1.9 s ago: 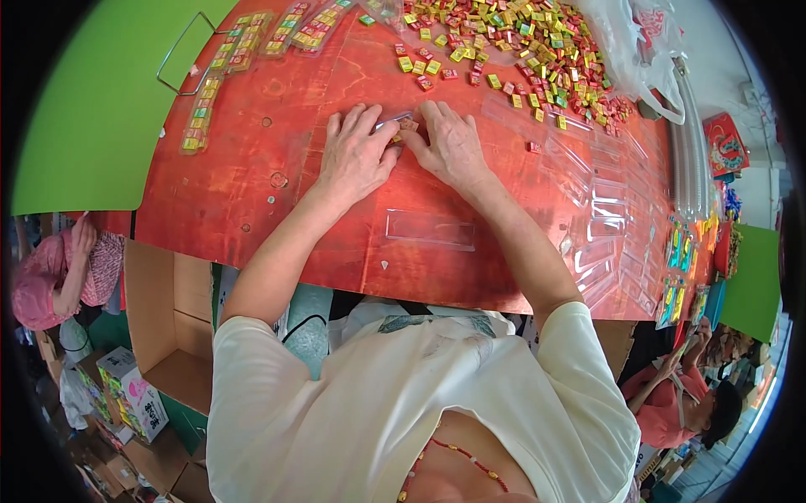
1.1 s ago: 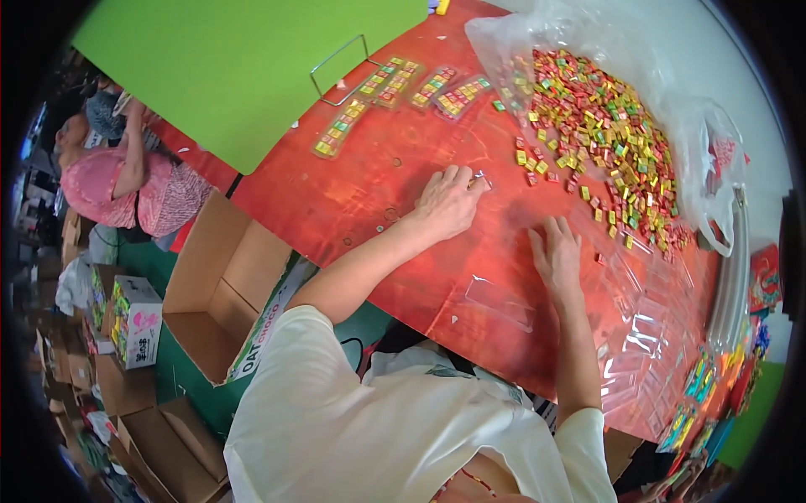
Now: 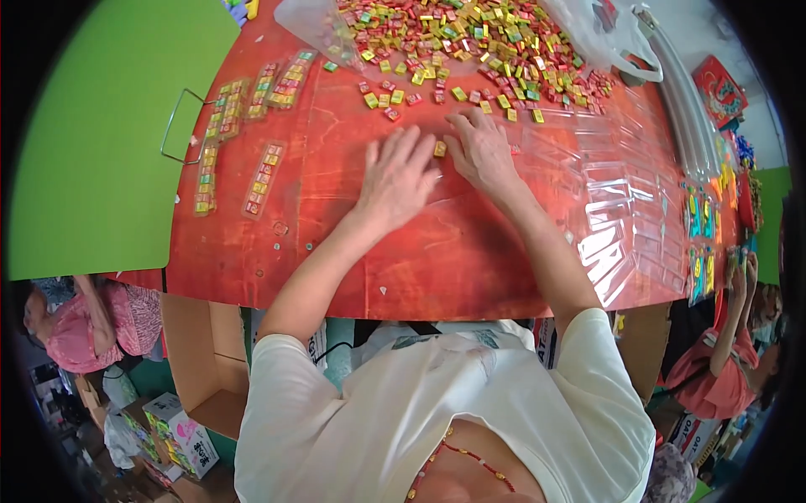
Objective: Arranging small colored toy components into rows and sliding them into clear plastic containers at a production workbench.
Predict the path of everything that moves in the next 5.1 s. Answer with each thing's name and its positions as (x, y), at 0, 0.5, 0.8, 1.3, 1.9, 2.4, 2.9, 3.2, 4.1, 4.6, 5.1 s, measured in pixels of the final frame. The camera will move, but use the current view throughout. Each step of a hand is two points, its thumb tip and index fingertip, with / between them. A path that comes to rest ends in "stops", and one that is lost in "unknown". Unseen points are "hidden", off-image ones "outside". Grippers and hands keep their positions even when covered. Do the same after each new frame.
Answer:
small yellow toy block: (440, 148) (440, 148) (440, 148) (440, 148) (393, 163) hidden hidden hidden hidden hidden (382, 175)
small red toy block: hidden (406, 150) (406, 150) (406, 150) (406, 150) (401, 164) (399, 167) (397, 170) hidden hidden (393, 169)
small yellow toy block: hidden hidden hidden hidden (446, 151) (444, 158) (441, 165) (408, 166) hidden hidden (405, 165)
small yellow toy block: hidden hidden (415, 139) (417, 145) (420, 153) (420, 153) (420, 153) (420, 156) (418, 164) stops
small red toy block: hidden hidden hidden hidden (433, 142) (436, 146) (430, 152) (432, 153) (438, 154) (427, 160) (427, 160)
left hand: (429, 174)/(424, 137) (379, 138)/(384, 108) (356, 166)/(370, 126) (371, 170)/(364, 159) (405, 172)/(394, 143) (399, 175)/(395, 154) (397, 180)/(392, 158) (394, 184)/(389, 160) (411, 177)/(410, 152) (410, 181)/(410, 154) (367, 192)/(360, 153)
right hand: (447, 138)/(450, 118) (414, 118)/(403, 103) (431, 144)/(418, 129) (424, 157)/(422, 143) (447, 158)/(444, 136) (442, 154)/(435, 134) (445, 172)/(449, 161) (418, 176)/(415, 159) (443, 161)/(435, 145) (442, 122)/(444, 108) (456, 97)/(456, 88)

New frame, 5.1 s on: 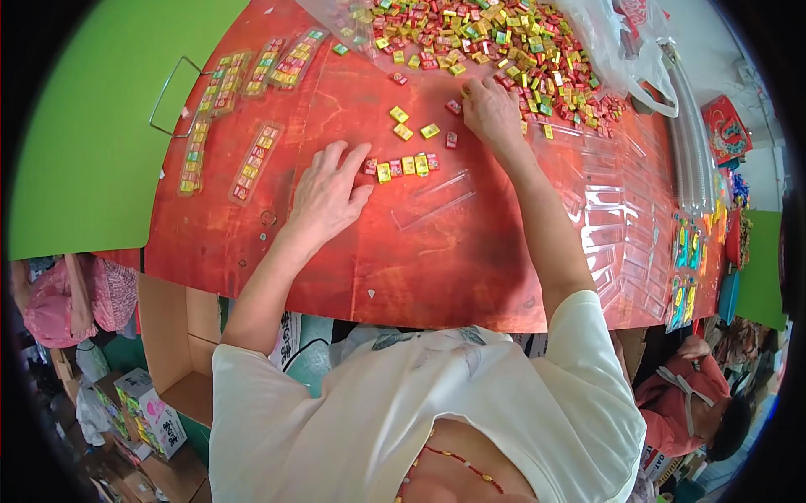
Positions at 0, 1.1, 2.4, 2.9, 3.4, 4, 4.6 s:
clear plastic tray: (432, 200) (432, 200) (432, 200) (442, 209) (436, 204) (430, 208) (352, 173)
small red toy block: (395, 167) (396, 164) (419, 197) (417, 203) (418, 202) (419, 202) hidden
small yellow toy block: (408, 165) (409, 163) (428, 194) (429, 198) (429, 196) (430, 198) hidden
small yellow toy block: (421, 163) (421, 162) (439, 191) (440, 194) (438, 192) (441, 194) hidden
small red toy block: (432, 161) (432, 159) (451, 186) (449, 189) (449, 189) (449, 190) hidden
left hand: (365, 187)/(363, 147) (387, 181)/(387, 147) (410, 203)/(407, 186) (405, 215)/(401, 182) (425, 230)/(416, 180) (407, 215)/(393, 165) (346, 194)/(347, 167)
right hand: (469, 100)/(470, 90) (437, 136)/(437, 127) (453, 192)/(449, 175) (460, 198)/(459, 172) (449, 195)/(453, 180) (463, 189)/(456, 179) (471, 203)/(466, 187)

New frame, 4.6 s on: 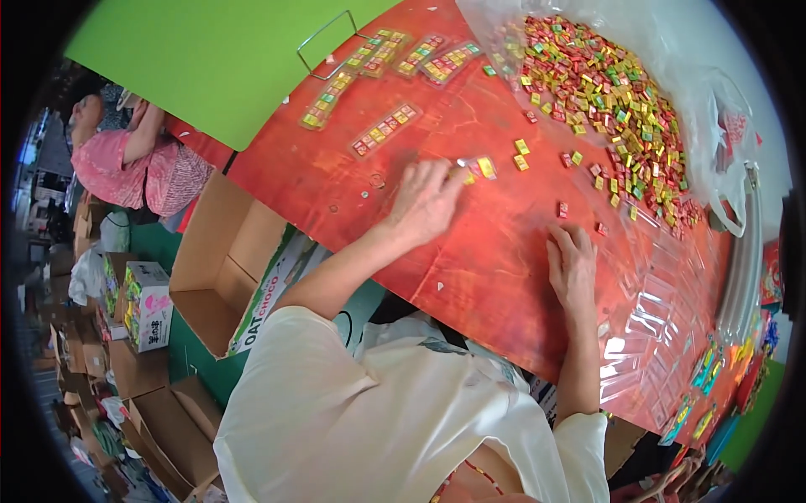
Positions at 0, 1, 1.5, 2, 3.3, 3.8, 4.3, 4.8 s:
clear plastic tray: (474, 171) (381, 122) stops
left hand: (452, 190)/(463, 168) (513, 209)/(538, 187) (532, 210)/(550, 197) (499, 141)/(516, 134) (531, 199)/(534, 182) (558, 164)/(559, 145) (510, 178)/(510, 164) (521, 207)/(533, 182)
right hand: (551, 244)/(553, 228) (556, 238)/(558, 216) (550, 261)/(557, 241) (531, 186)/(542, 172) (566, 214)/(579, 218) (579, 162)/(581, 157) (576, 212)/(573, 203) (624, 185)/(629, 181)

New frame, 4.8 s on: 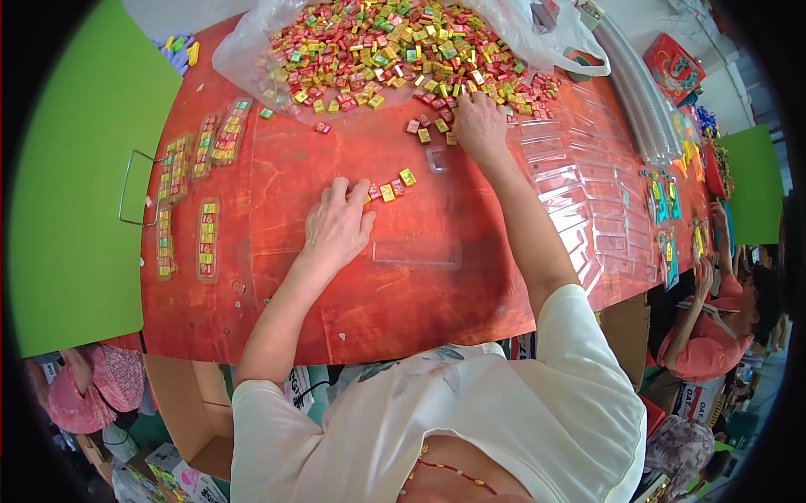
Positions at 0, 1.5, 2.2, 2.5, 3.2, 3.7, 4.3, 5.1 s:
clear plastic tray: (417, 253) (417, 253) (417, 253) (417, 253) (417, 253) (420, 250) (420, 256) (287, 223)
row of red, yellow and green toy blocks: (387, 191) (401, 173) (389, 181) (393, 179) (401, 189) (422, 246) (420, 253) (288, 221)
left hand: (369, 213)/(364, 184) (394, 185)/(395, 151) (379, 205)/(365, 164) (379, 201)/(369, 164) (383, 197)/(385, 176) (400, 248)/(411, 221) (404, 263)/(397, 213) (296, 243)/(283, 215)
right hand: (460, 114)/(463, 106) (426, 186)/(419, 164) (410, 177)/(408, 162) (415, 173)/(415, 161) (414, 192)/(410, 173) (438, 253)/(441, 231) (449, 257)/(448, 236) (448, 256)/(440, 238)

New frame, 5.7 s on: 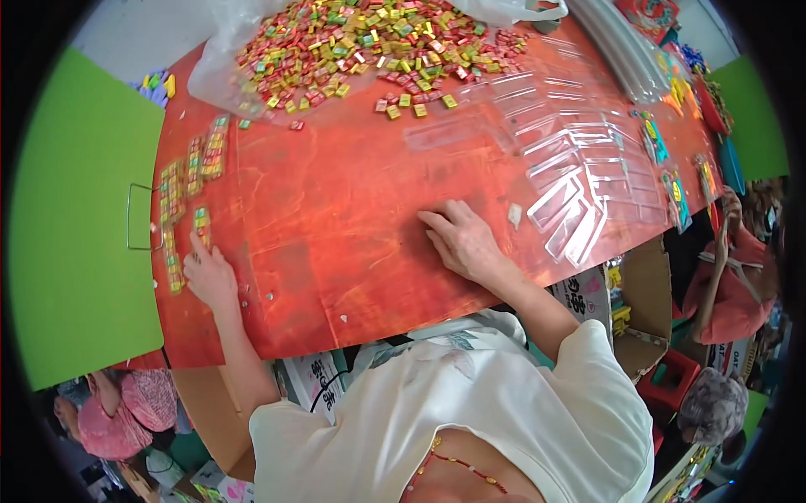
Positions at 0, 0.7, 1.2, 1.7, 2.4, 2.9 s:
clear plastic tray: (201, 229) (179, 218) (187, 250) stops
clear plastic tray: (443, 132) (424, 154) (388, 247) (400, 236) stops
clear plastic tray: hidden hidden (412, 190) (409, 185) (376, 154) (372, 145)
row of red, yellow and green toy blocks: (201, 226) (179, 218) (187, 250) stops
small yellow toy block: (450, 101) (450, 101) (450, 101) (439, 112) (353, 146) (353, 146)
left hand: (215, 248)/(192, 233) (195, 244)/(171, 239) (340, 242)/(325, 198) (389, 221)/(392, 183) (348, 186)/(350, 162) (349, 164)/(344, 138)
right hand: (434, 231)/(425, 213) (446, 156)/(450, 131) (405, 209)/(387, 184) (452, 130)/(444, 114) (378, 152)/(384, 144) (384, 134)/(391, 125)

